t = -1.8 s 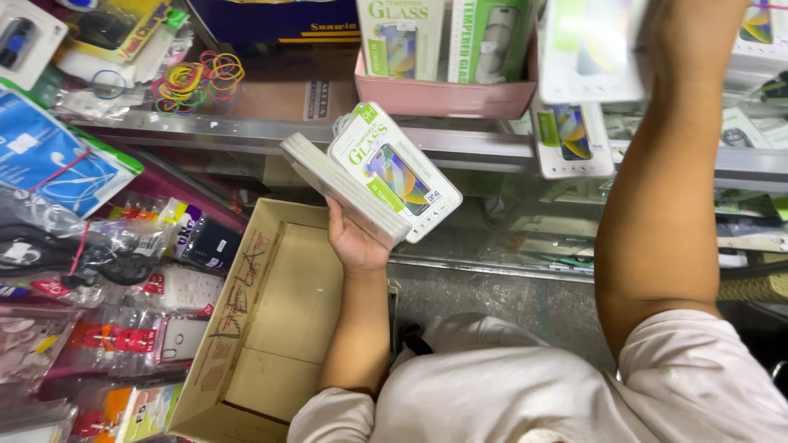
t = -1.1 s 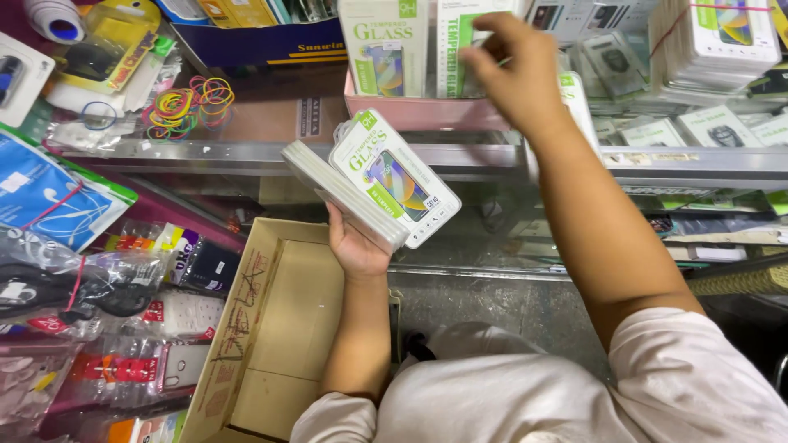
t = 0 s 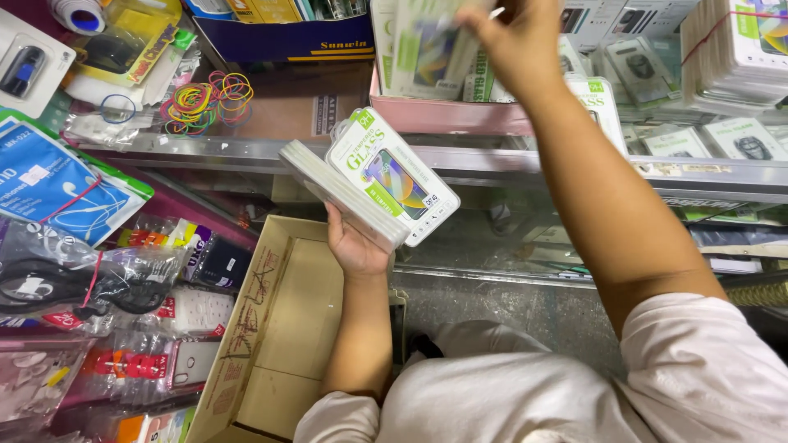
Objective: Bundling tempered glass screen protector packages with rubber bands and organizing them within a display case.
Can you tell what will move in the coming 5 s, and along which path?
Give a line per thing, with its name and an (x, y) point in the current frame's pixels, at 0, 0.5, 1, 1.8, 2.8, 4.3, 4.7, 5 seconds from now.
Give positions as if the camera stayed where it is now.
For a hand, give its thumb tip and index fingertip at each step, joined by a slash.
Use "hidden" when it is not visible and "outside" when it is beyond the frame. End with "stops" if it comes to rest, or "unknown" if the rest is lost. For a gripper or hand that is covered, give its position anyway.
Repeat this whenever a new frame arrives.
stack of tempered glass packages: (343, 194) (336, 200) (331, 204) (433, 175) (490, 172) (766, 154) (755, 157) (761, 160)
thin stack of tempered glass packages: (394, 177) (387, 181) (381, 183) (743, 122) (647, 120) (675, 127) (675, 127) (680, 114)
tempered glass sleeves: (433, 47) (418, 60) (411, 45) stops
left hand: (326, 204)/(346, 173) (318, 210)/(338, 177) (314, 215)/(335, 183) (410, 182)/(440, 153) (467, 178)/(484, 158) (592, 177)/(622, 138) (627, 191)/(659, 154) (639, 161)/(660, 135)
right hand: (468, 10)/(474, 1) (442, 35)/(460, 27) (403, 147)/(407, 103) (710, 158)/outside (669, 126)/(696, 95) outside (778, 185)/(786, 153) (785, 189)/outside

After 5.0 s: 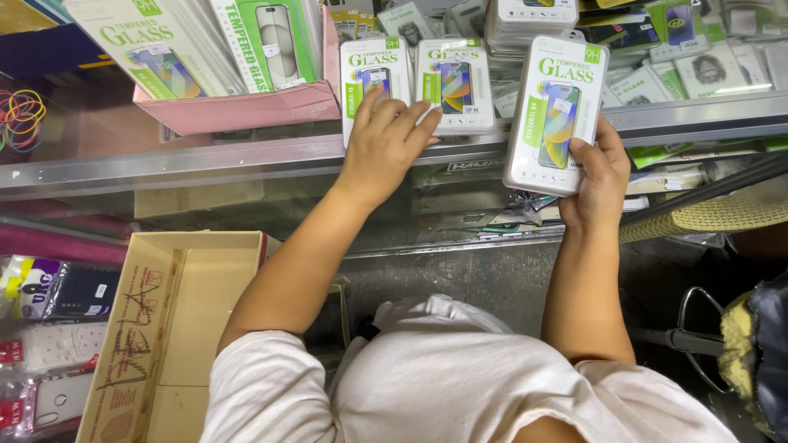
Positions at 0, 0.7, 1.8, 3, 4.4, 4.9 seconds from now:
stack of tempered glass packages: (557, 116) (535, 129) (529, 155) (481, 35) (164, 253) (166, 248)
thin stack of tempered glass packages: (454, 86) (443, 66) (482, 115) (468, 124) hidden hidden
left hand: (432, 138)/(436, 112) (420, 109)/(409, 78) (454, 173)/(460, 144) (455, 79)/(420, 25) (143, 280)/(158, 252) (143, 275)/(163, 246)
right hand: (576, 142)/(583, 107) (560, 151)/(578, 114) (547, 153)/(568, 118) (481, 81)/(499, 37) (93, 142)/(68, 137) (84, 135)/(76, 136)

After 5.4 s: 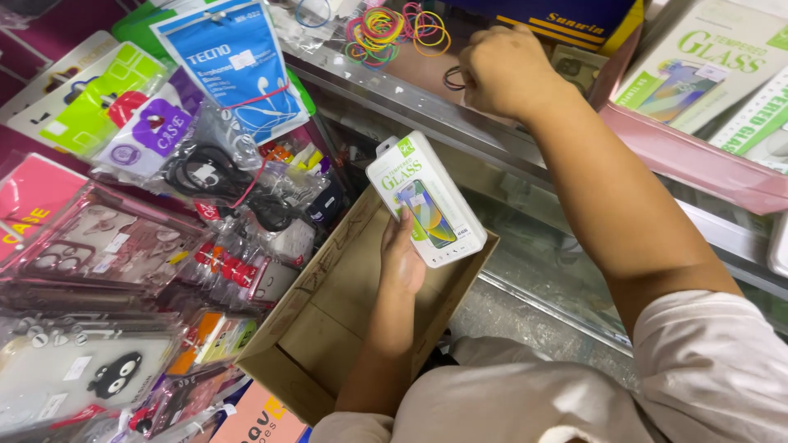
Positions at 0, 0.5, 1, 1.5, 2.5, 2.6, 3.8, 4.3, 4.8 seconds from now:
stack of tempered glass packages: (426, 199) (445, 197) (445, 198) (443, 197) (439, 204) (438, 206) (434, 202) (451, 198) (554, 238)
red rubber band: (457, 78) (480, 107) (481, 108) (477, 102) (491, 97) (497, 95) (505, 58) hidden hidden
green rubber band: (457, 79) (486, 109) (489, 106) (483, 100) (504, 103) (507, 103) (502, 74) (475, 70) (475, 70)
blue rubber band: hidden (487, 107) hidden hidden (521, 112) (521, 110) (515, 102) (490, 102) (490, 102)
left hand: (402, 213)/(414, 192) (422, 207)/(435, 189) (421, 207)/(433, 192) (419, 208)/(431, 190) (414, 216)/(427, 196) (413, 217)/(427, 198) (408, 217)/(426, 192) (428, 211)/(459, 195) (524, 246)/(560, 242)
right hand: (475, 98)/(479, 91) (510, 108)/(502, 90) (519, 94)/(520, 85) (487, 90)/(485, 79) (507, 95)/(498, 87) (507, 97)/(501, 85) (522, 57)/(520, 58) (513, 288)/(509, 282) (558, 312)/(552, 301)

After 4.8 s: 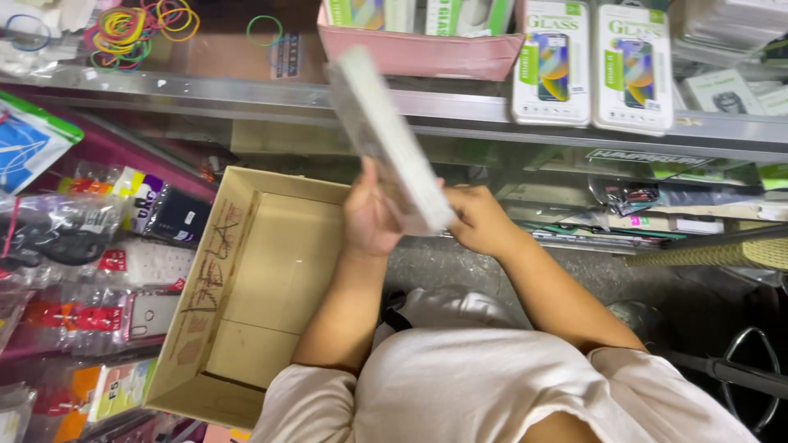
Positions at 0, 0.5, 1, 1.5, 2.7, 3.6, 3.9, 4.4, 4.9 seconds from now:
stack of tempered glass packages: (389, 141) (503, 162) (543, 181) (561, 214) (506, 145) (584, 134) (603, 131) (602, 135) (609, 132)
red rubber band: hidden hidden (625, 156) (586, 198) (516, 150) (602, 138) (621, 136) (622, 143) (628, 144)
left hand: (367, 161)/(397, 142) (485, 160)/(502, 143) (535, 183)/(552, 129) (545, 218)/(585, 187) (499, 147)/(495, 127) (581, 143)/(560, 93) (608, 167)/(574, 104) (616, 171)/(566, 92) (631, 193)/(587, 115)
right hand: (444, 208)/(437, 201) (533, 219)/(524, 188) (597, 209)/(604, 105) (607, 215)/(560, 156) (577, 168)/(589, 148) (603, 177)/(654, 115) (616, 173)/(667, 115) (614, 177)/(668, 116) (623, 175)/(674, 118)

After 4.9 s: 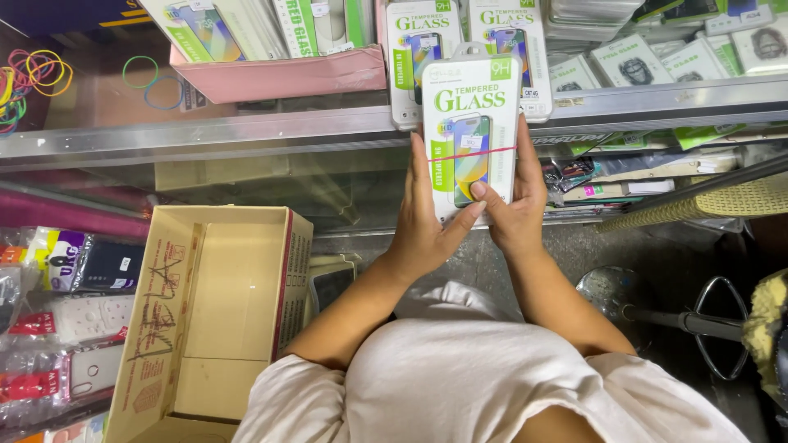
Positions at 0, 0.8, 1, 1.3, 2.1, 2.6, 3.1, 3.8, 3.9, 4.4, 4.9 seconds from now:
stack of tempered glass packages: (470, 138) (552, 70) outside outside outside outside outside outside hidden hidden hidden
thin stack of tempered glass packages: (512, 49) (512, 49) (512, 49) (512, 49) (509, 55) (459, 87) (316, 60) (303, 66) (305, 69) (134, 190) (123, 189)
red rubber band: (470, 154) (559, 68) outside outside hidden hidden hidden hidden hidden hidden hidden
left hand: (480, 203)/(415, 135) (530, 134)/(498, 59) (560, 46)/outside outside (420, 124)/(416, 106) (412, 137)/(415, 101) (315, 112)/(277, 63) (286, 111)/(242, 75) (288, 120)/(243, 84) (150, 216)/(117, 194) (136, 216)/(113, 197)
right hand: (476, 183)/(518, 117) (565, 163)/(588, 87) (604, 71)/outside outside (501, 132)/(504, 82) (489, 140)/(488, 116) (359, 118)/(371, 43) (341, 103)/(351, 62) (335, 108)/(350, 64) (189, 155)/(163, 118) (192, 95)/(188, 74)

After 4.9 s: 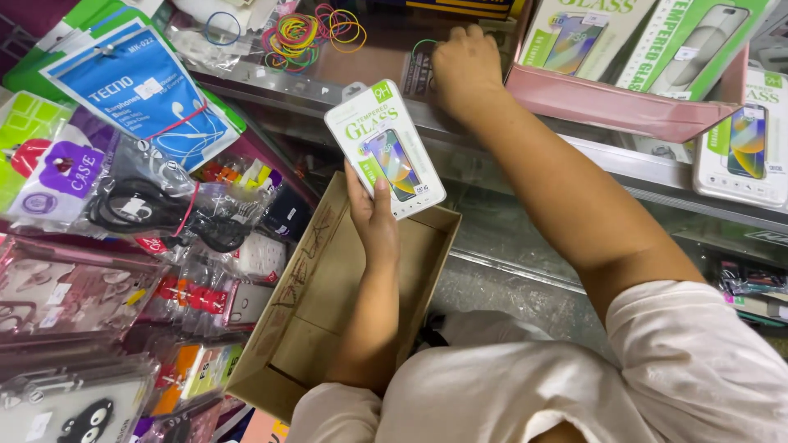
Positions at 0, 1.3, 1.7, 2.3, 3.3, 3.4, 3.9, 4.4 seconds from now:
thin stack of tempered glass packages: (384, 150) (372, 146) (420, 164) (609, 182) outside outside outside outside
green rubber band: (426, 54) (427, 83) (466, 196) (582, 239) outside (763, 250) (759, 302) (694, 230)
blue rubber band: hidden (428, 86) (470, 188) hidden hidden hidden hidden hidden
left hand: (382, 178)/(354, 151) (371, 178)/(352, 145) (405, 191)/(404, 153) (546, 196)/(559, 165) (668, 253)/(684, 208) (659, 258)/(696, 218) (706, 308)/(771, 295) (678, 228)/(672, 186)
right hand: (443, 82)/(450, 62) (438, 79)/(442, 71) (480, 172)/(472, 157) (588, 244)/(576, 231) (766, 286)/outside (730, 288)/(783, 197) (782, 283)/(729, 243) (720, 264)/(706, 253)

